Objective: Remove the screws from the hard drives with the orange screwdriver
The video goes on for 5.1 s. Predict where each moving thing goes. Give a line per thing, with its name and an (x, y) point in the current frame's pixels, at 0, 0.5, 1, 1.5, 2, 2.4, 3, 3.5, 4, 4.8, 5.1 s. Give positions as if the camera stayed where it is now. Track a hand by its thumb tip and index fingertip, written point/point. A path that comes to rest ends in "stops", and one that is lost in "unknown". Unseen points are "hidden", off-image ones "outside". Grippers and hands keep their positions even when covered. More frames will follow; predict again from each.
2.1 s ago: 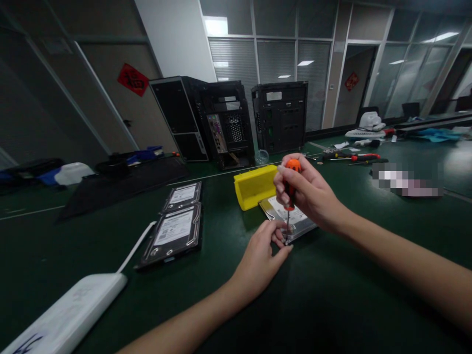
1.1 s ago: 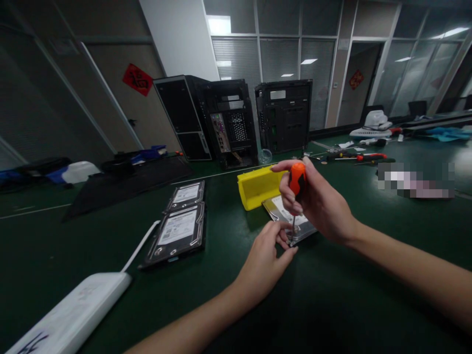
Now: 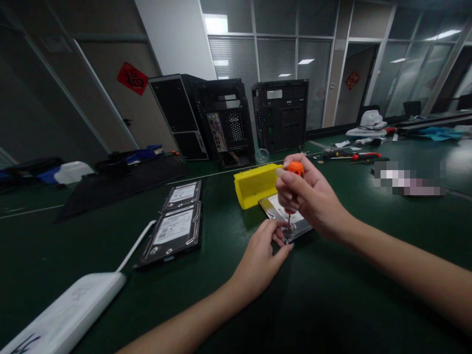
right hand: (283, 176)/(283, 172) (289, 169)/(284, 178) (298, 159)/(275, 176) (289, 169)/(282, 168) (284, 174)/(281, 178) (295, 160)/(272, 172) (291, 166)/(285, 165) (287, 168)/(290, 173) (307, 153)/(280, 172) (303, 156)/(280, 174) (286, 172)/(290, 178)

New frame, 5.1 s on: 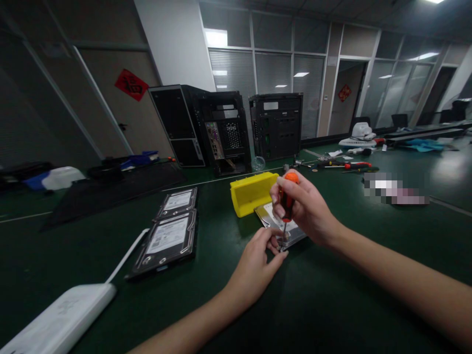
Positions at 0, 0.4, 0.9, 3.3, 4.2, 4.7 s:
orange and black screwdriver: (288, 198) (295, 199) (288, 200) (324, 214) (323, 213) (336, 199)
left hand: (285, 253)/(286, 238) (285, 254)/(287, 239) (285, 255)/(287, 239) (258, 204)/(255, 197) (275, 200)/(281, 195) (316, 223)/(335, 206)
right hand: (281, 183)/(285, 189) (286, 181)/(284, 182) (286, 178)/(281, 190) (316, 189)/(308, 202) (316, 189)/(309, 201) (333, 179)/(326, 188)

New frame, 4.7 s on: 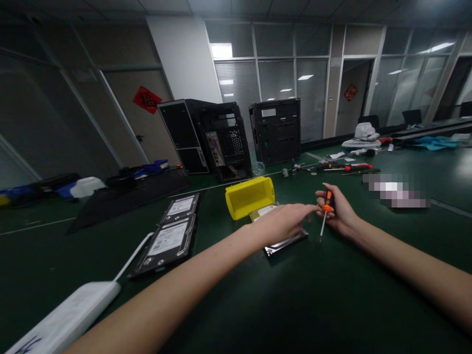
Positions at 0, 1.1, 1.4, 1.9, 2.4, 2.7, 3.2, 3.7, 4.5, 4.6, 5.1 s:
orange and black screwdriver: (327, 205) (325, 204) (326, 202) (330, 183) (326, 185) (321, 188) (319, 189) (319, 190) (314, 186) stops
left hand: (304, 228)/(322, 212) (304, 230)/(314, 215) (307, 231)/(316, 219) (307, 240)/(312, 220) (309, 238)/(309, 231) stops
right hand: (324, 185)/(318, 193) (324, 183)/(316, 193) (325, 182)/(317, 192) (332, 168)/(328, 176) (313, 193)/(322, 160) (309, 197)/(313, 164) (307, 199)/(312, 166) (306, 199)/(311, 167) (308, 191)/(303, 168) stops

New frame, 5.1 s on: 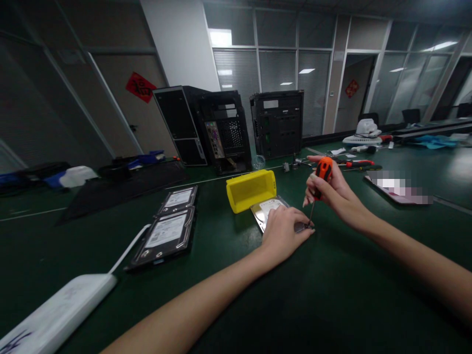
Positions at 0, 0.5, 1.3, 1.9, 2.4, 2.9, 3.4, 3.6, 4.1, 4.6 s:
orange and black screwdriver: (321, 178) (320, 178) (318, 179) (309, 185) (320, 200) (321, 216) (321, 213) (320, 218) stops
right hand: (314, 180)/(309, 159) (314, 182)/(308, 162) (310, 184)/(306, 162) (301, 192)/(300, 171) (313, 209)/(311, 206) (316, 230)/(314, 227) stops

